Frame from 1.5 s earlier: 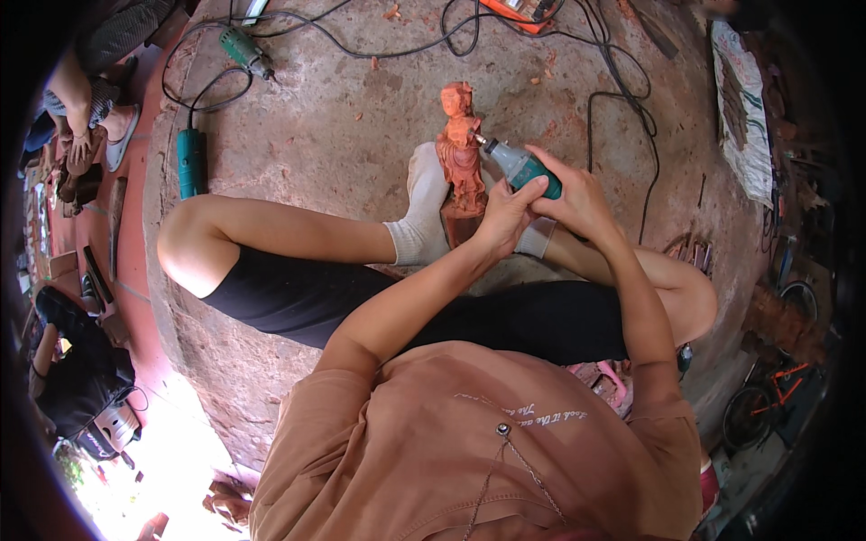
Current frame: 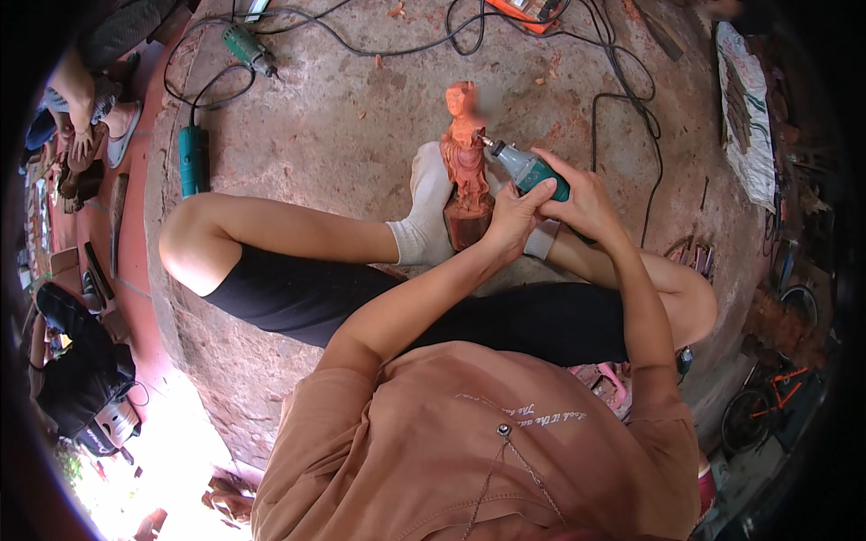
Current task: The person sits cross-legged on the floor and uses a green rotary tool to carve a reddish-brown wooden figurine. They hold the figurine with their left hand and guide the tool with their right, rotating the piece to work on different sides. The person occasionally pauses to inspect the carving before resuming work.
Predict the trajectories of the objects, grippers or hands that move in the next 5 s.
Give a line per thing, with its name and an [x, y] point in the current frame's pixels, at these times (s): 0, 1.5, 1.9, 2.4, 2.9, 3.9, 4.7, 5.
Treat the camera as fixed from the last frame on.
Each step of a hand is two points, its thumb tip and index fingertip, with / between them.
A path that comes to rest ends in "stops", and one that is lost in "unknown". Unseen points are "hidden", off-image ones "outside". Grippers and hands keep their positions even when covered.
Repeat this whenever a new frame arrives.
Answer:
green rotary tool: [533, 173] [564, 174] [568, 177] [559, 191] [553, 195] [542, 192] stops
left hand: [548, 182]/[546, 174] [495, 165]/[432, 121] [482, 161]/[424, 127] [564, 190]/[566, 185] [553, 197]/[559, 192] [542, 195]/[549, 194] stops
right hand: [546, 208]/[536, 152] [558, 181]/[556, 157] [562, 187]/[559, 156] [559, 217]/[557, 166] [552, 225]/[557, 173] [541, 222]/[546, 173] stops

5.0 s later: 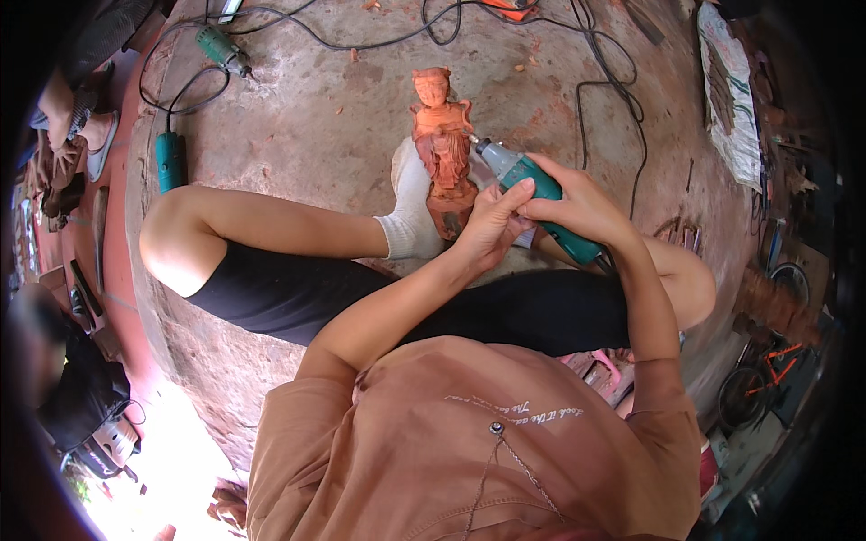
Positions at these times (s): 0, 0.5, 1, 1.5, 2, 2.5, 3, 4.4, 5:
green rotary tool: [528, 179] [527, 179] [540, 180] [530, 178] [526, 177] [528, 177] [530, 176] [565, 187] [565, 189]
left hand: [527, 181]/[534, 180] [527, 180]/[535, 179] [544, 183]/[544, 179] [530, 182]/[537, 179] [525, 176]/[532, 176] [528, 180]/[536, 178] [530, 179]/[538, 178] [468, 148]/[414, 101] [447, 146]/[425, 99]
right hand: [530, 209]/[528, 161] [530, 209]/[528, 160] [540, 214]/[545, 161] [532, 210]/[532, 160] [526, 207]/[525, 155] [530, 207]/[529, 156] [533, 208]/[535, 158] [558, 201]/[566, 166] [560, 209]/[556, 174]

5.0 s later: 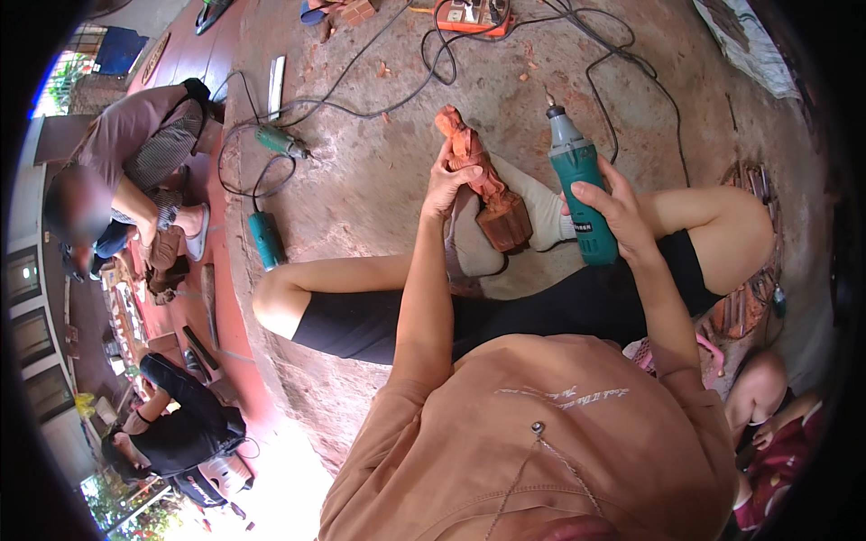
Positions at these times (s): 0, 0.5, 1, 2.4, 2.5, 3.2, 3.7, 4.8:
green rotary tool: [576, 169] [551, 167] [556, 170] [545, 159] [546, 159] [542, 165] stops
left hand: [482, 168]/[456, 135] [484, 161]/[457, 138] [470, 147]/[462, 148] [557, 165]/[549, 155] stops
right hand: [573, 188]/[570, 160] [552, 195]/[543, 155] [551, 197]/[546, 156] [558, 190]/[529, 140] [557, 190]/[529, 141] [555, 193]/[523, 148] stops

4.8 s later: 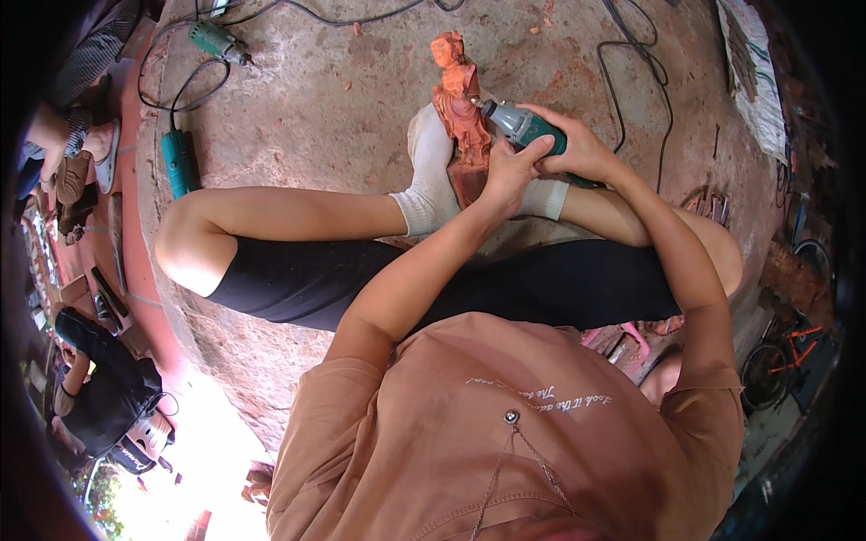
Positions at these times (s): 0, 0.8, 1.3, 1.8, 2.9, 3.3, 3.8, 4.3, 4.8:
right hand: [543, 163]/[520, 108] [543, 165]/[518, 108] [542, 164]/[523, 108] [541, 165]/[517, 107] [543, 163]/[521, 106] [543, 164]/[524, 107] [542, 165]/[522, 107] [543, 161]/[523, 103] [552, 152]/[534, 92]

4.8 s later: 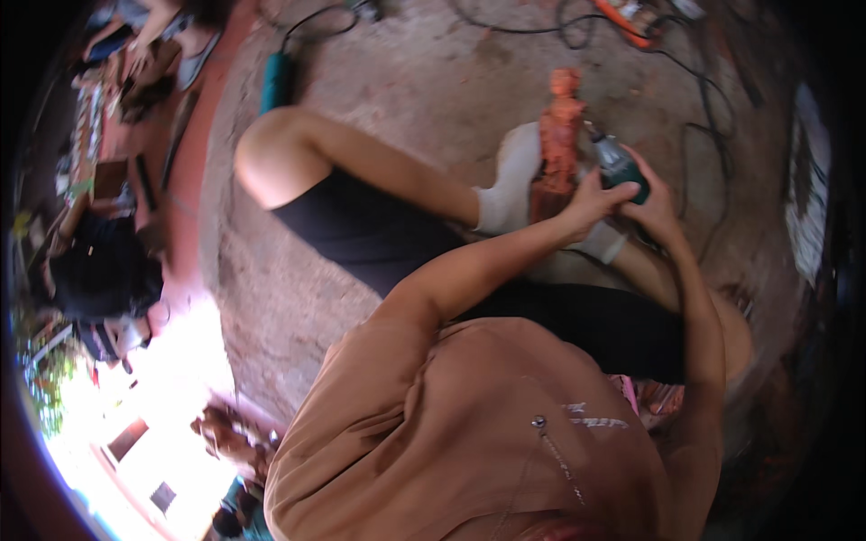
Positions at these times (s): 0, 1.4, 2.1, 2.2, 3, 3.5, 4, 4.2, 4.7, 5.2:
green rotary tool: [618, 168] [612, 174] [639, 160] [651, 154] [661, 145] [660, 149] [664, 171] [652, 170] [646, 177] [657, 162]
left hand: [633, 187]/[624, 167] [620, 184]/[615, 168] [634, 192]/[624, 169] [620, 182]/[615, 165] [575, 160]/[543, 100] [584, 155]/[532, 97] [649, 198]/[637, 185] [658, 175]/[659, 173] [658, 194]/[650, 183] [577, 144]/[538, 103]
right hand: [622, 201]/[622, 144] [614, 207]/[614, 151] [632, 187]/[642, 133] [642, 182]/[654, 128] [654, 177]/[663, 122] [662, 183]/[660, 120] [670, 206]/[665, 140] [657, 209]/[655, 144] [649, 212]/[650, 151] [657, 199]/[661, 137]

